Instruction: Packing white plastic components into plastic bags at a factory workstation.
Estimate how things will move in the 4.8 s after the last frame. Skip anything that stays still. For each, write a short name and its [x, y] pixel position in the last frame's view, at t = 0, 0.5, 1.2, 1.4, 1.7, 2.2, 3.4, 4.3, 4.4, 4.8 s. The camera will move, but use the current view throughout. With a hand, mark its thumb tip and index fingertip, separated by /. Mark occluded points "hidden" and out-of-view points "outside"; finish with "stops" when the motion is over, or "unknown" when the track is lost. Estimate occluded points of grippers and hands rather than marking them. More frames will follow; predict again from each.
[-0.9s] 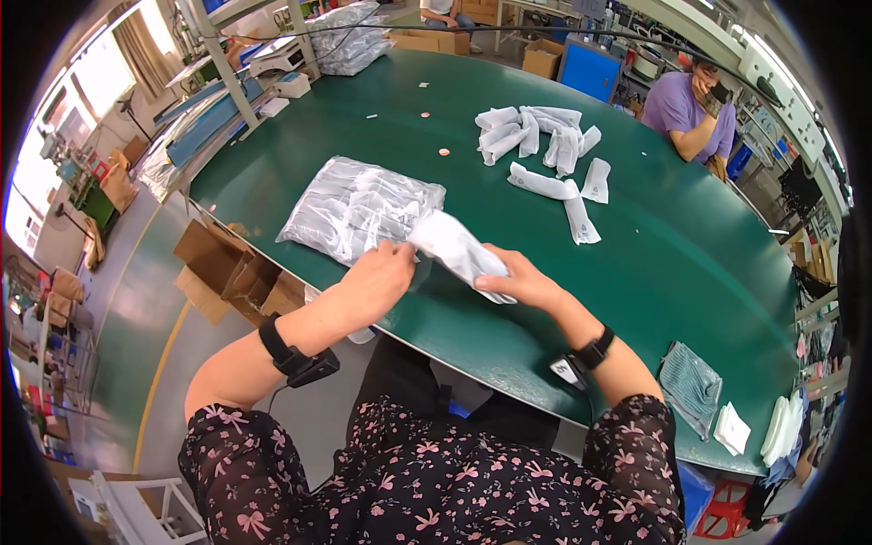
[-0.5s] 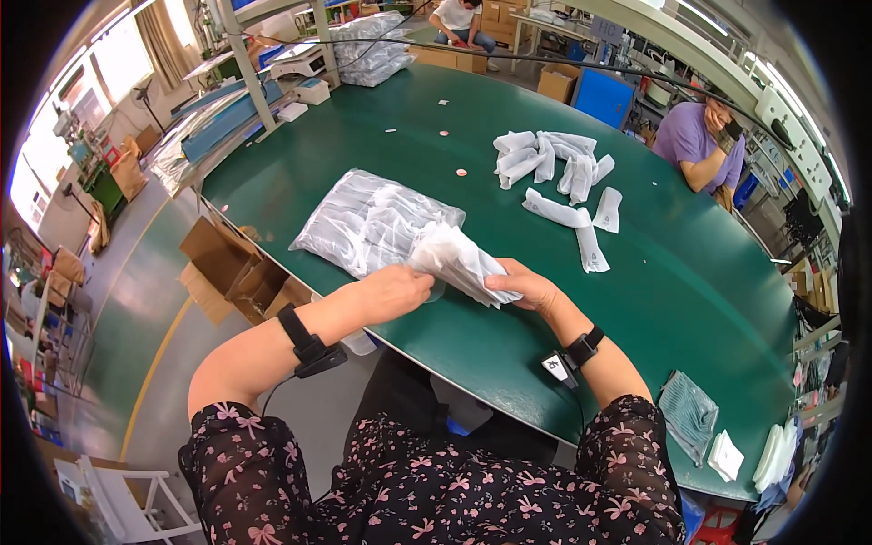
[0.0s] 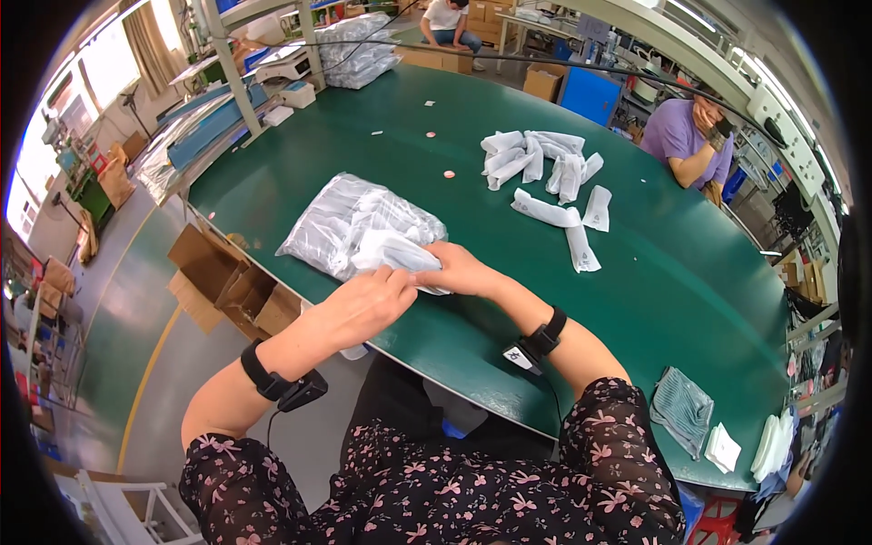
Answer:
clear plastic bag of white wrapped components: [362, 230] [351, 233] [349, 236] [345, 233] [342, 232] [348, 230] stops
bunch of white wrapped components: [401, 258] [393, 264] [355, 264] hidden hidden hidden hidden hidden hidden hidden
left hand: [389, 303]/[394, 295] [371, 305]/[376, 299] [387, 340]/[396, 332] [378, 332]/[384, 324] [377, 341]/[382, 334] [374, 302]/[365, 263] [386, 248]/[406, 218] [372, 271]/[388, 241] [371, 279]/[384, 248] [387, 291]/[391, 252]
right hand: [410, 282]/[408, 267] [406, 296]/[400, 257] [356, 284]/[366, 242] [360, 281]/[360, 242] [345, 291]/[325, 262] [397, 291]/[380, 257] [433, 261]/[438, 255] [419, 250]/[417, 230] [380, 212]/[372, 181] [358, 213]/[345, 191]

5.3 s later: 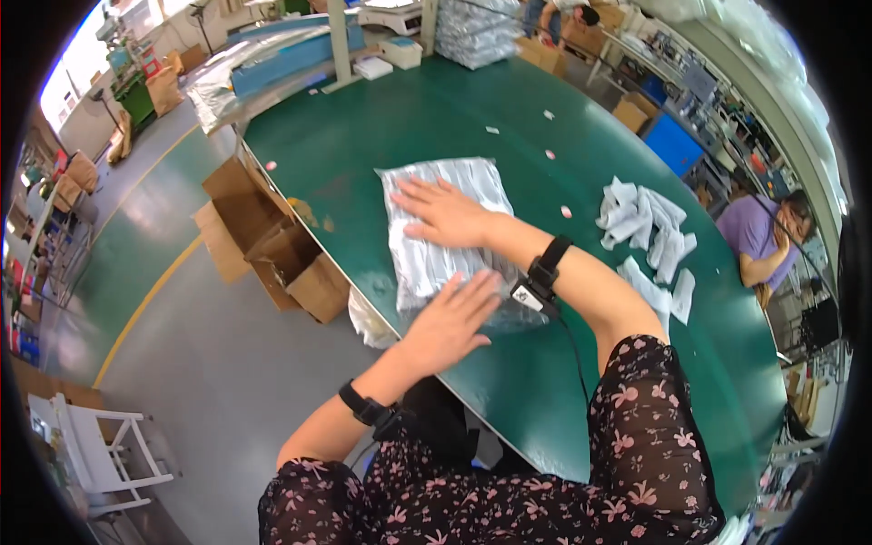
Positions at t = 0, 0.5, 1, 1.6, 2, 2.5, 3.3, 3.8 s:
clear plastic bag of white wrapped components: [452, 238] [459, 235] [453, 235] [422, 111] [415, 162] [379, 162] [92, 180] [112, 115]
left hand: [483, 341]/[496, 294] [420, 304]/[398, 259] [405, 310]/[403, 266] [318, 58]/[348, 54] [321, 140]/[349, 135] [315, 149]/[343, 133] [81, 185]/[86, 173] [127, 187]/[140, 191]
right hand: [413, 236]/[399, 195] [521, 291]/[528, 255] [526, 281]/[522, 259] [546, 58]/[521, 54] [532, 128]/[526, 111] [430, 188]/[424, 148] [96, 179]/[110, 171] [109, 109]/[116, 115]

